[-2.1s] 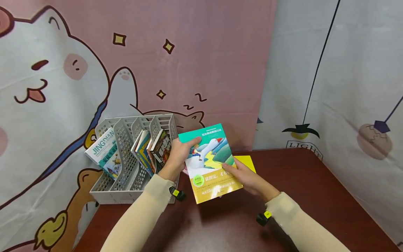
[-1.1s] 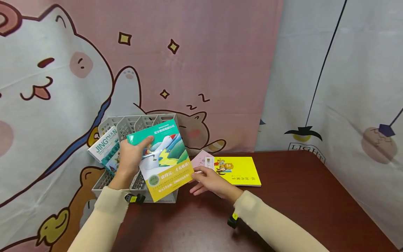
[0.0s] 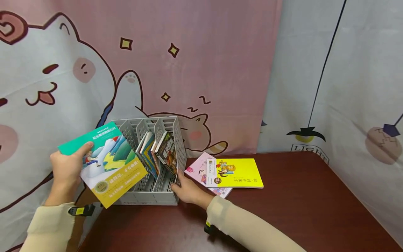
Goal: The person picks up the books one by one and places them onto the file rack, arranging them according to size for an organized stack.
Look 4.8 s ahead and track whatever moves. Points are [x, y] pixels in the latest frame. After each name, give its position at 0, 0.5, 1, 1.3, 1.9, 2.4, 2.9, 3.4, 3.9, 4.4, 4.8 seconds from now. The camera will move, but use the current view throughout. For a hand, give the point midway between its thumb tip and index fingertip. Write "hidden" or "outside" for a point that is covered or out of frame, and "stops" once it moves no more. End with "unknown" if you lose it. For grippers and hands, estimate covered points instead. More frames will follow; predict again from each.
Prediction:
teal and gold landscape book: [106, 163] [105, 151] [123, 146] [132, 144] [136, 152] [137, 154] [129, 150] stops
left hand: [89, 144] [92, 136] [116, 131] [127, 135] [136, 142] [136, 138] [153, 137] [193, 148] [211, 161] [211, 168] [210, 171]
right hand: [176, 177] [177, 177] [176, 176] [176, 177] [176, 176] [176, 176] [188, 176] [222, 159] [254, 162] [260, 167] [257, 168]

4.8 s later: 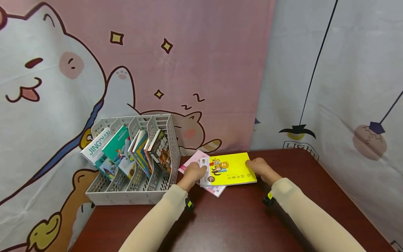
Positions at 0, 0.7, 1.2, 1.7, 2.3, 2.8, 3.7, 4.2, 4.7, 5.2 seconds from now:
yellow book with lion cover: [227, 169] [227, 161] [223, 163] [223, 165] [225, 177] [225, 169] [222, 152] [219, 157] [212, 165] [203, 165]
left hand: [204, 169] [203, 160] [203, 155] [201, 155] [217, 171] [216, 165] [214, 156] [207, 148] [203, 142] [196, 143]
right hand: [250, 166] [249, 154] [244, 154] [244, 154] [240, 157] [244, 148] [234, 149] [231, 152] [224, 159] [218, 166]

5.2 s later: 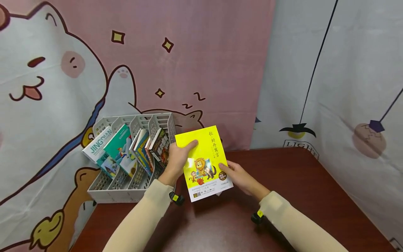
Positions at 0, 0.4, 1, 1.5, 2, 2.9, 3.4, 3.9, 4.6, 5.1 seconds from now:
yellow book with lion cover: [203, 163] [186, 161] [154, 160] [134, 162] [113, 162] [109, 147] [119, 141] [127, 140] [130, 152] [130, 151]
left hand: [197, 141] [179, 140] [144, 142] [122, 146] [96, 148] [98, 138] [113, 134] [125, 135] [131, 141] [130, 133]
right hand: [219, 165] [210, 176] [187, 174] [170, 180] stops

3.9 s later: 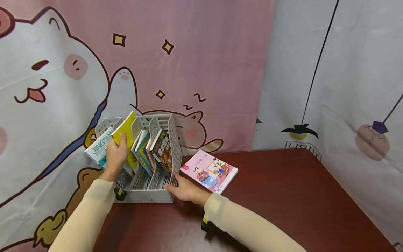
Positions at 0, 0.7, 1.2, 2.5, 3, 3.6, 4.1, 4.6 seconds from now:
yellow book with lion cover: [128, 141] [131, 153] [131, 152] [124, 150] stops
left hand: [126, 135] [131, 142] [131, 134] [200, 151] [204, 164] [200, 163] [198, 164] [196, 162]
right hand: [171, 180] [171, 180] [171, 181] [219, 160] [230, 159] [235, 164] [238, 172] [236, 175]

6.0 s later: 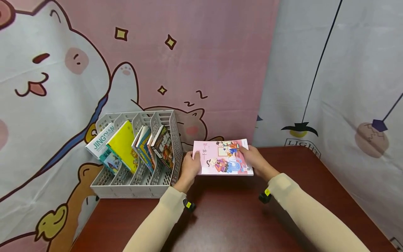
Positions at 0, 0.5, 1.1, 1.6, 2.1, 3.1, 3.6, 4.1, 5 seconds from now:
pink illustrated book: [222, 157] [222, 159] [224, 166] [226, 172] [224, 160] [215, 160] [208, 158] [189, 154] [157, 158]
left hand: [198, 153] [199, 154] [205, 153] [208, 156] [199, 151] [206, 141] [202, 138] [186, 135] [151, 138]
right hand: [243, 147] [242, 150] [242, 150] [237, 160] [238, 153] [231, 162] [224, 165] [222, 173] [181, 177]

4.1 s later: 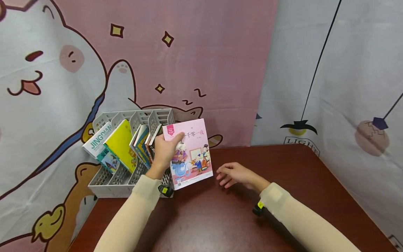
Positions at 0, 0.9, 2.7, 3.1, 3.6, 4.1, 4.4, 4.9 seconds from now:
pink illustrated book: [188, 153] [155, 158] hidden [78, 156] [90, 139] [100, 135] [104, 138] hidden
left hand: [184, 134] [149, 138] unknown
right hand: [220, 172] [180, 176] [170, 177] stops

